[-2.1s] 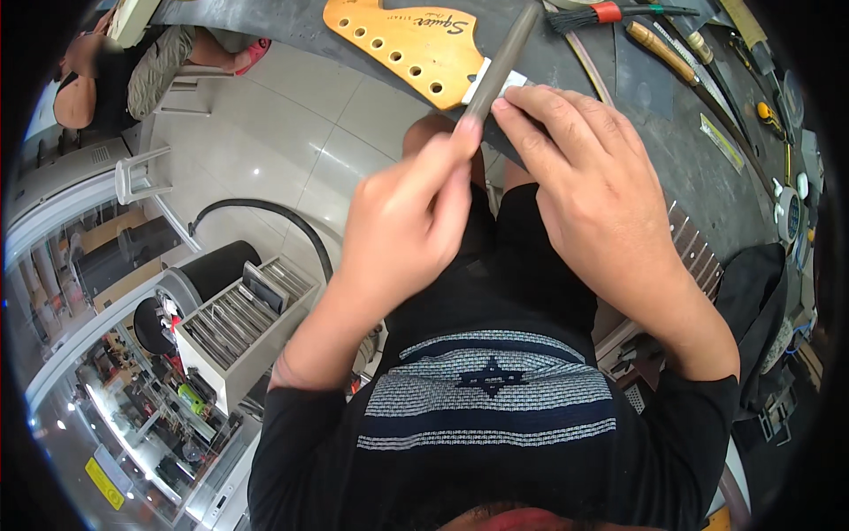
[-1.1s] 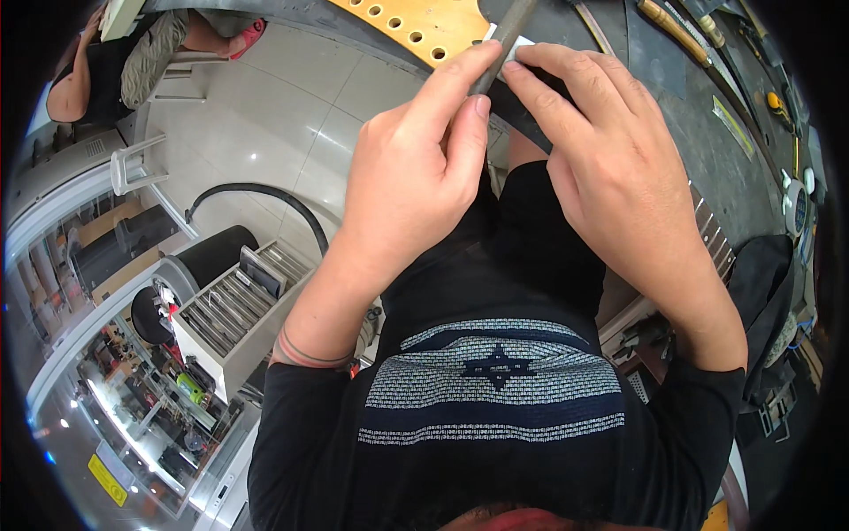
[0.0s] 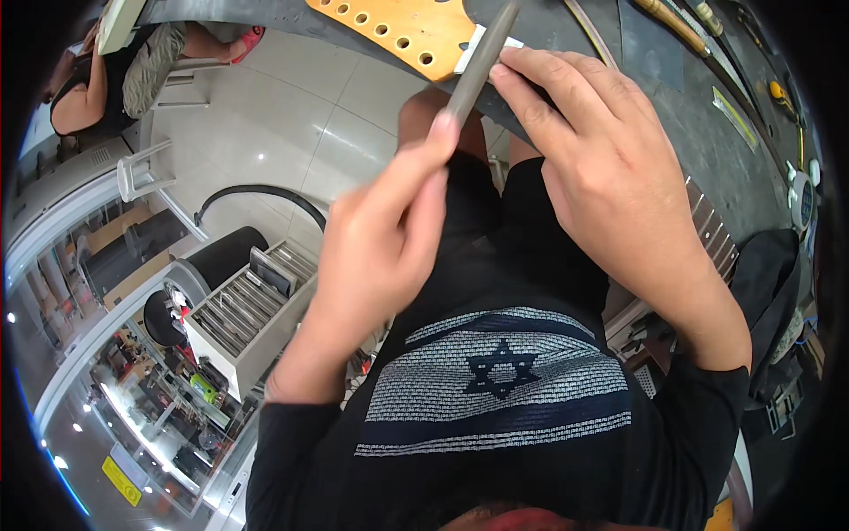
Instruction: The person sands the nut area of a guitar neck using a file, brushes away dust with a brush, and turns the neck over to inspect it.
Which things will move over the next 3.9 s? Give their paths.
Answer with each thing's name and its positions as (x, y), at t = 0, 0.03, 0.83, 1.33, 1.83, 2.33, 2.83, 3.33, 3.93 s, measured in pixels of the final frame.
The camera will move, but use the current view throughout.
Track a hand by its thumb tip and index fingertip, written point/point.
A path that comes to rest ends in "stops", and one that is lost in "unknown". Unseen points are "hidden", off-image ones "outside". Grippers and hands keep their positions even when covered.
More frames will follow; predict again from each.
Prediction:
metal file with wooden handle: (468, 88) (479, 65) (484, 51) (507, 28) (460, 109) (490, 47) (503, 44) (456, 111) (487, 72)
left hand: (439, 155)/(460, 108) (442, 146)/(463, 100) (458, 125)/(476, 74) (471, 93)/(485, 48) (429, 180)/(447, 133) (463, 111)/(481, 63) (473, 117)/(485, 74) (430, 174)/(448, 130) (451, 156)/(464, 114)

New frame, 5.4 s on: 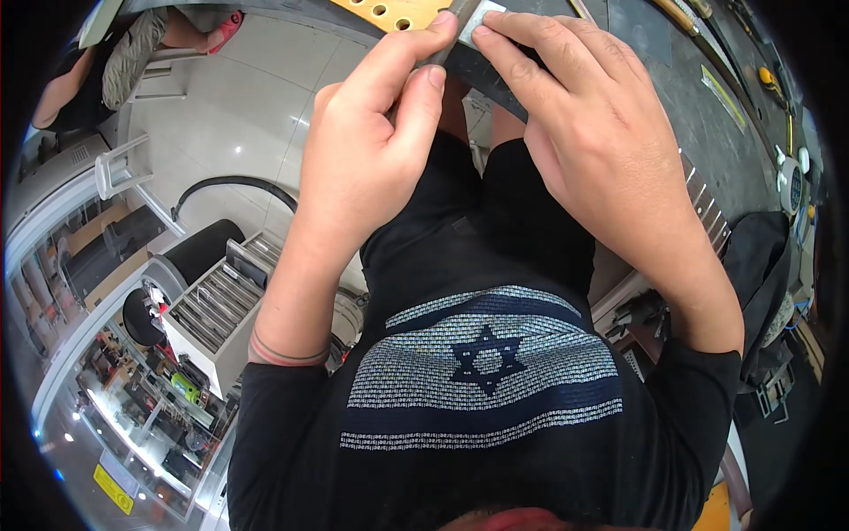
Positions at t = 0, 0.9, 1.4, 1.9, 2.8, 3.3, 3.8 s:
metal file with wooden handle: (456, 19) (480, 4) (433, 79) outside (442, 76) (477, 9) (461, 45)
left hand: (429, 73)/(442, 28) (437, 67)/(459, 29) (407, 147)/(418, 99) (436, 77)/(451, 39) (416, 136)/(435, 85) (436, 88)/(452, 45) (422, 118)/(444, 72)

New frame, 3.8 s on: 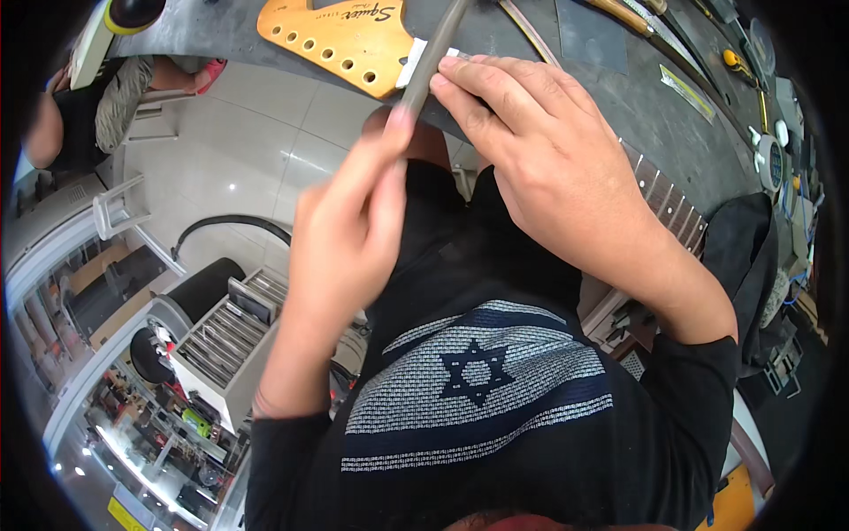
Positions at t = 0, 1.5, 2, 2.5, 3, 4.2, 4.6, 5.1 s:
metal file with wooden handle: (417, 90) (404, 104) (440, 40) (398, 132) (405, 60) (431, 54) (440, 31) (402, 118)
left hand: (389, 164)/(404, 119) (383, 183)/(391, 136) (413, 122)/(423, 78) (386, 189)/(394, 145) (393, 120)/(398, 77) (409, 136)/(415, 93) (413, 101)/(424, 60) (379, 192)/(394, 146)
right hand: (497, 141)/(444, 79) (496, 142)/(435, 79) (511, 133)/(443, 79) (498, 141)/(434, 83) (495, 141)/(438, 80) (513, 135)/(436, 78) (516, 134)/(439, 75) (502, 141)/(438, 80)

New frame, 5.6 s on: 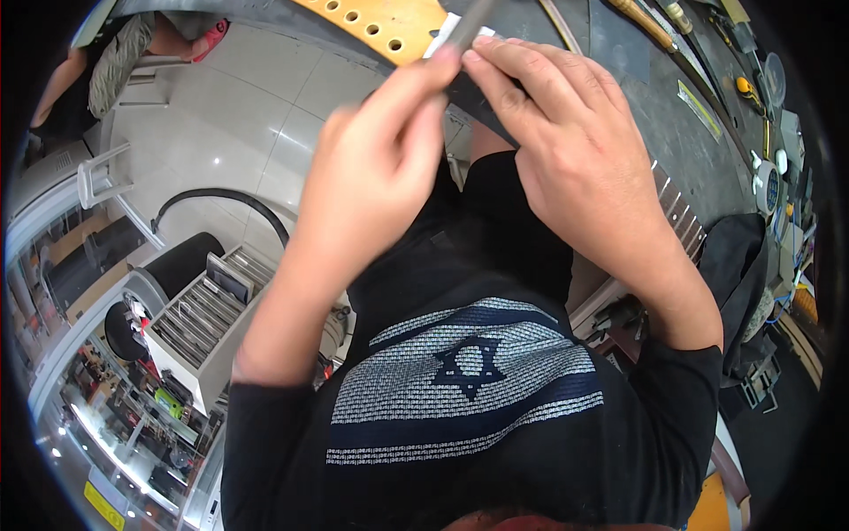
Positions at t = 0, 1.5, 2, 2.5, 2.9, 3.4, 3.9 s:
metal file with wooden handle: (460, 38) (450, 49) (458, 52) (419, 99) (446, 53) (471, 43) (421, 96)
left hand: (430, 106)/(450, 64) (413, 132)/(427, 90) (426, 117)/(442, 76) (388, 176)/(404, 128) (417, 125)/(429, 84) (437, 113)/(450, 78) (390, 173)/(406, 129)
right hand: (535, 129)/(469, 58) (532, 123)/(471, 58) (530, 123)/(480, 55) (516, 128)/(467, 58) (530, 122)/(468, 56) (556, 131)/(482, 61) (540, 128)/(468, 59)

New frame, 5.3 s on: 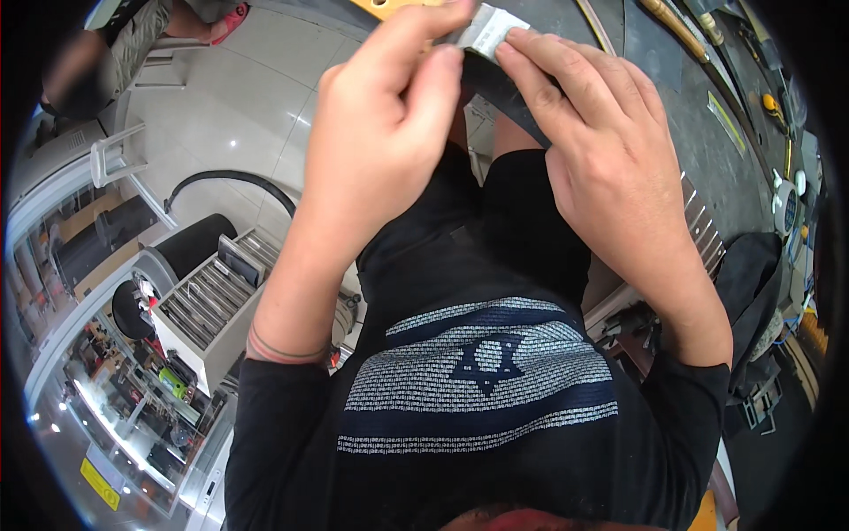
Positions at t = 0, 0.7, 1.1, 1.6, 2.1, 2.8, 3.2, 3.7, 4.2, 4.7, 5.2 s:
metal file with wooden handle: (458, 29) (451, 86) (484, 35) (489, 42) (467, 63) outside outside hidden hidden hidden hidden
Squier guitar neck: (411, 4) (441, 19) (444, 18) (455, 16) (441, 16) (450, 41) (452, 44) (446, 27) (452, 14) (447, 22) (443, 25)
left hand: (452, 67)/(469, 28) (427, 143)/(452, 93) (452, 103)/(468, 60) (449, 108)/(471, 66) (426, 153)/(444, 108) outside outside outside unknown
right hand: (576, 125)/(506, 47) (572, 130)/(503, 49) (564, 126)/(504, 47) (562, 124)/(511, 49) (570, 128)/(505, 49) (554, 152)/(518, 85) (546, 150)/(520, 92) (533, 142)/(512, 61) (529, 128)/(523, 65) stops

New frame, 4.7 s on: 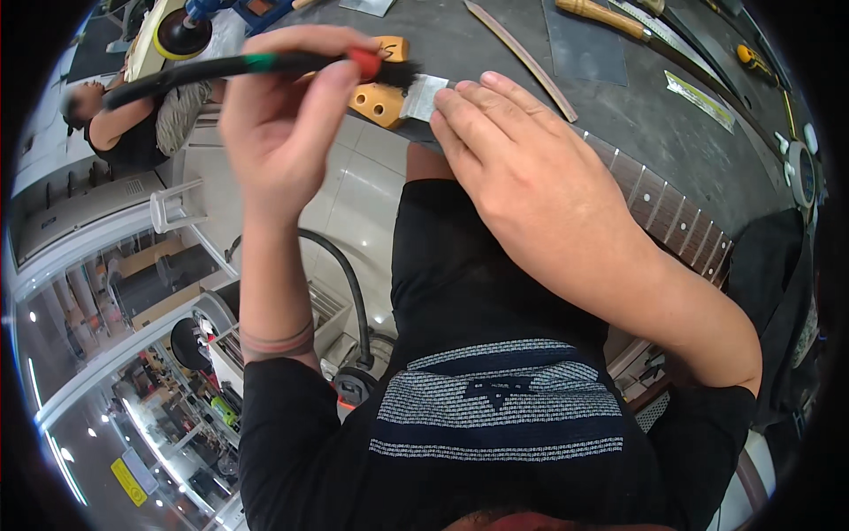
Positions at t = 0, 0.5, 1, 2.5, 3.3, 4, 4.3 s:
Squier guitar neck: (387, 101) (385, 104) (390, 98) (440, 120) (378, 397) outside outside
black brush with red and green bands: (285, 62) (279, 57) (279, 74) (268, 187) (227, 400) (239, 468) (308, 459)
left hand: (335, 67)/(335, 37) (341, 65)/(341, 37) (356, 81)/(351, 56) (311, 176)/(310, 174) (318, 419)/(269, 378) (339, 510)/(354, 523) (400, 512)/(463, 525)
right hand: (476, 171)/(462, 123) (477, 176)/(458, 120) (487, 182)/(454, 120) (497, 179)/(477, 99) (504, 462)/(501, 368) outside outside

